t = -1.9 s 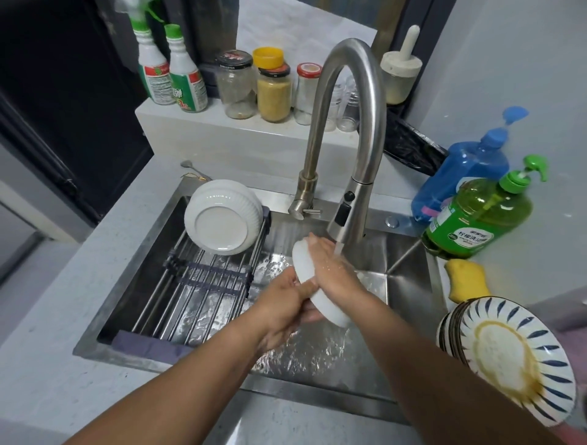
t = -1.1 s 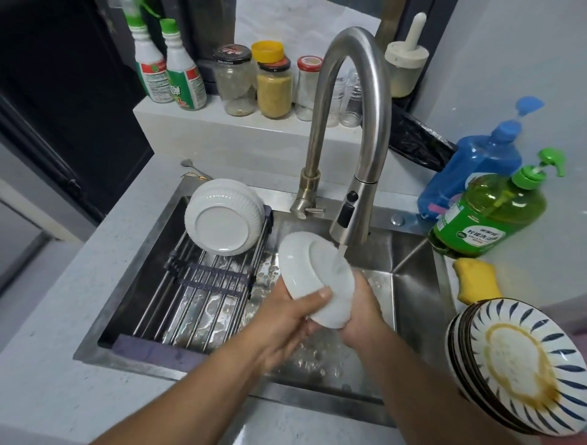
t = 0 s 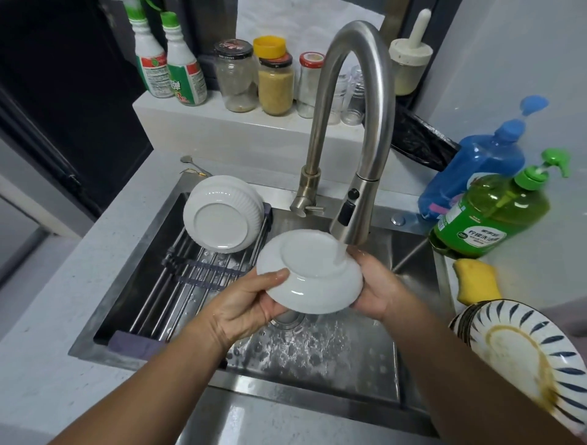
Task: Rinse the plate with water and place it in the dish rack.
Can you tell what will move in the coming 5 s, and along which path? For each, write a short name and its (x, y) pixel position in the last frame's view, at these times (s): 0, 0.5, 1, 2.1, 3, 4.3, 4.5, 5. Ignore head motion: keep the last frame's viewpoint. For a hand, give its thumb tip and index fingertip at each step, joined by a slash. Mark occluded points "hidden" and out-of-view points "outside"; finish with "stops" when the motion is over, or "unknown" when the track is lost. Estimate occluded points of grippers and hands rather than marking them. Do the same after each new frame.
white plate with blue petal rim: (309, 272) (317, 283) (332, 266) (304, 274) (316, 286) (217, 221) stops
left hand: (296, 283)/(301, 261) (351, 270)/(352, 259) (322, 263)/(334, 287) (261, 253)/(289, 265) (272, 298)/(290, 266) (171, 201)/(205, 234) (178, 199)/(210, 232) (183, 208)/(206, 233)
right hand: (340, 242)/(322, 253) (347, 265)/(338, 270) (339, 257)/(337, 257) (322, 319)/(305, 308) (360, 287)/(351, 267) (227, 220)/(250, 221) (232, 222)/(253, 221) (256, 237)/(258, 236)

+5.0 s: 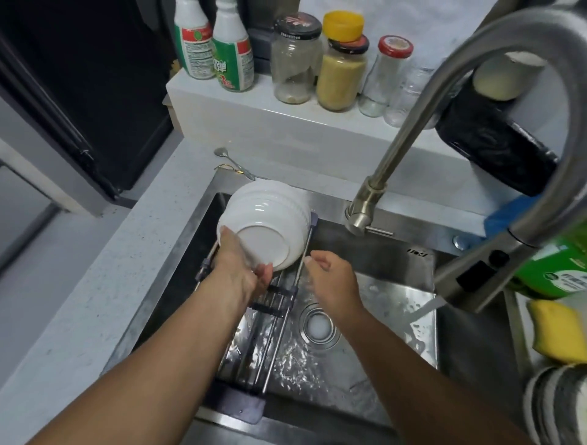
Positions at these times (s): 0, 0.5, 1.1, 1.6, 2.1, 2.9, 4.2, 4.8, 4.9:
white plate with blue petal rim: outside outside outside outside (522, 359) (403, 315) (399, 329) (396, 313) (392, 314)
left hand: (226, 219)/(248, 248) (361, 313)/(372, 302) outside/(566, 396) outside (475, 361)/(478, 339) (370, 338)/(370, 309) (392, 313)/(395, 303) (397, 312)/(395, 298) (426, 352)/(409, 313)
right hand: (307, 258)/(307, 254) (415, 337)/(405, 334) outside outside (551, 336)/(537, 327) (453, 325)/(443, 329) (397, 281)/(375, 278) (423, 288)/(395, 296) (424, 296)/(394, 301)

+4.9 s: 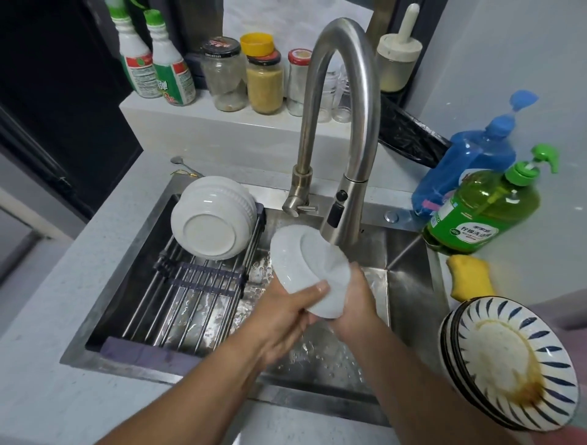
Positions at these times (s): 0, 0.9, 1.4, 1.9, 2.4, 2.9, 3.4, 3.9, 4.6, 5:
white plate with blue petal rim: (311, 271) (313, 273) (307, 281) (319, 259) (300, 269) (319, 267) (311, 285) (266, 281) (204, 234) (209, 232)
left hand: (328, 291)/(323, 266) (301, 293)/(306, 266) (340, 265)/(338, 252) (300, 254)/(298, 268) (267, 250)/(283, 255) (273, 259)/(305, 275) (277, 276)/(296, 279) (209, 241)/(244, 258) (163, 211)/(188, 227) (179, 208)/(191, 232)
right hand: (343, 255)/(325, 266) (324, 234)/(317, 250) (337, 259)/(324, 267) (334, 247)/(328, 248) (288, 309)/(280, 290) (289, 298)/(274, 276) (361, 299)/(343, 287) (295, 313)/(307, 295) (229, 233)/(243, 214) (232, 235)/(246, 211)

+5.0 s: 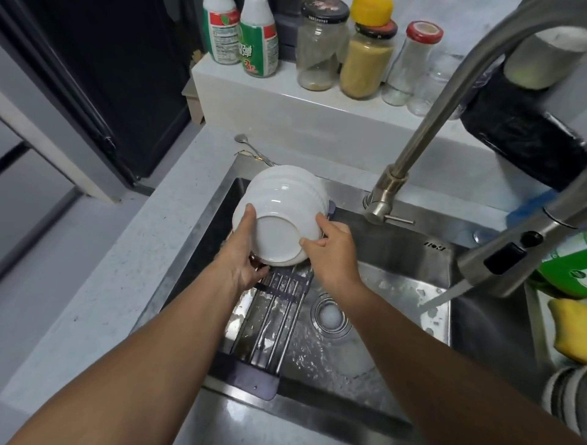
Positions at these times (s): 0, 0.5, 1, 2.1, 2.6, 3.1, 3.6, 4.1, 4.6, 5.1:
white plate with blue petal rim: outside outside outside (569, 422) (482, 342) (390, 292) (393, 302) (393, 291) (399, 307) (377, 300)
left hand: (254, 200)/(257, 225) (271, 218)/(261, 240) (390, 319)/(403, 310) outside/(575, 378) (493, 360)/(485, 348) (381, 315)/(367, 313) (388, 322)/(378, 307) (352, 332)/(381, 291) (419, 364)/(431, 352) (409, 305)/(419, 304)
right hand: (305, 238)/(322, 211) (325, 251)/(328, 232) (437, 328)/(425, 326) outside outside/(561, 330) (472, 327)/(477, 325) (482, 339)/(463, 335) (475, 317)/(459, 316) (473, 278)/(452, 306) (403, 285)/(388, 265)

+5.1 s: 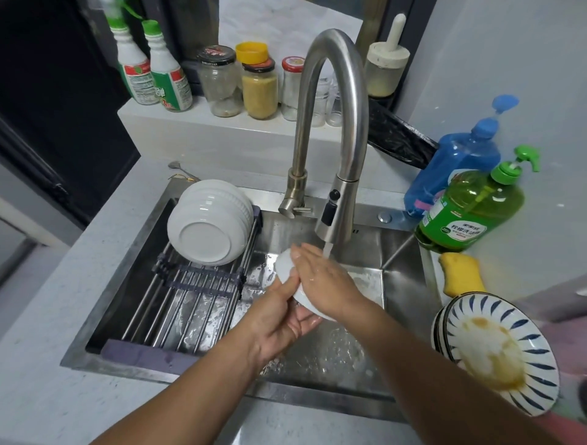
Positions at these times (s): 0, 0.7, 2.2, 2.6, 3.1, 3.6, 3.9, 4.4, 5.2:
white plate with blue petal rim: (305, 283) (306, 275) (310, 290) (325, 276) (288, 273) (323, 291) (303, 272) (305, 280) (262, 290)
left hand: (301, 270)/(314, 270) (322, 290)/(316, 269) (342, 278)/(341, 261) (296, 257)/(298, 265) (280, 237)/(309, 257) (277, 265)/(315, 272) (260, 251)/(293, 260) (264, 259)/(284, 264) (230, 288)/(248, 283)
right hand: (297, 256)/(292, 245) (337, 260)/(321, 272) (344, 267)/(335, 276) (349, 249)/(340, 257) (282, 277)/(274, 266) (296, 279)/(300, 264) (306, 318)/(289, 300) (341, 286)/(332, 279) (300, 297)/(304, 274)

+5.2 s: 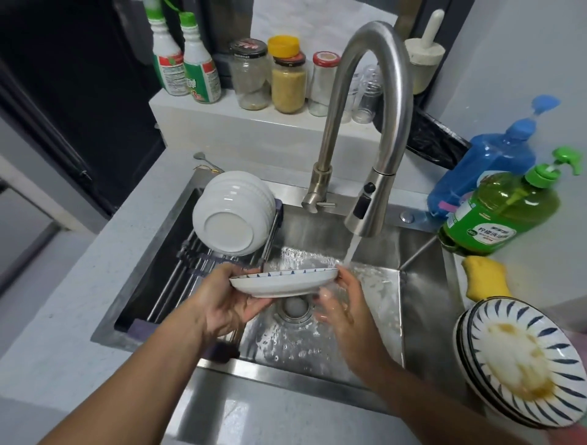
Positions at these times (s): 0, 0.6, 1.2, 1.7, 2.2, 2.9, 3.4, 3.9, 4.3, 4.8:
white plate with blue petal rim: (284, 281) (233, 236) (233, 227) (228, 227) stops
white plate with blue petal rim: (526, 362) (526, 362) (526, 362) (526, 362) (526, 362) (493, 360) (493, 359) (488, 354) (485, 351) (485, 350)
left hand: (255, 277)/(271, 274) (185, 214)/(221, 238) (188, 199)/(222, 228) (202, 212)/(222, 239) (314, 277)/(321, 276) (480, 318)/(466, 318) (465, 310)/(464, 300) (466, 311)/(472, 296) (462, 310)/(475, 297) (465, 312)/(478, 307)
right hand: (324, 289)/(329, 267) (252, 232)/(267, 241) (241, 239)/(253, 239) (276, 245)/(281, 243) (357, 287)/(351, 285) (491, 300)/(479, 297) (516, 304)/(505, 295) (562, 349)/(557, 340) outside outside

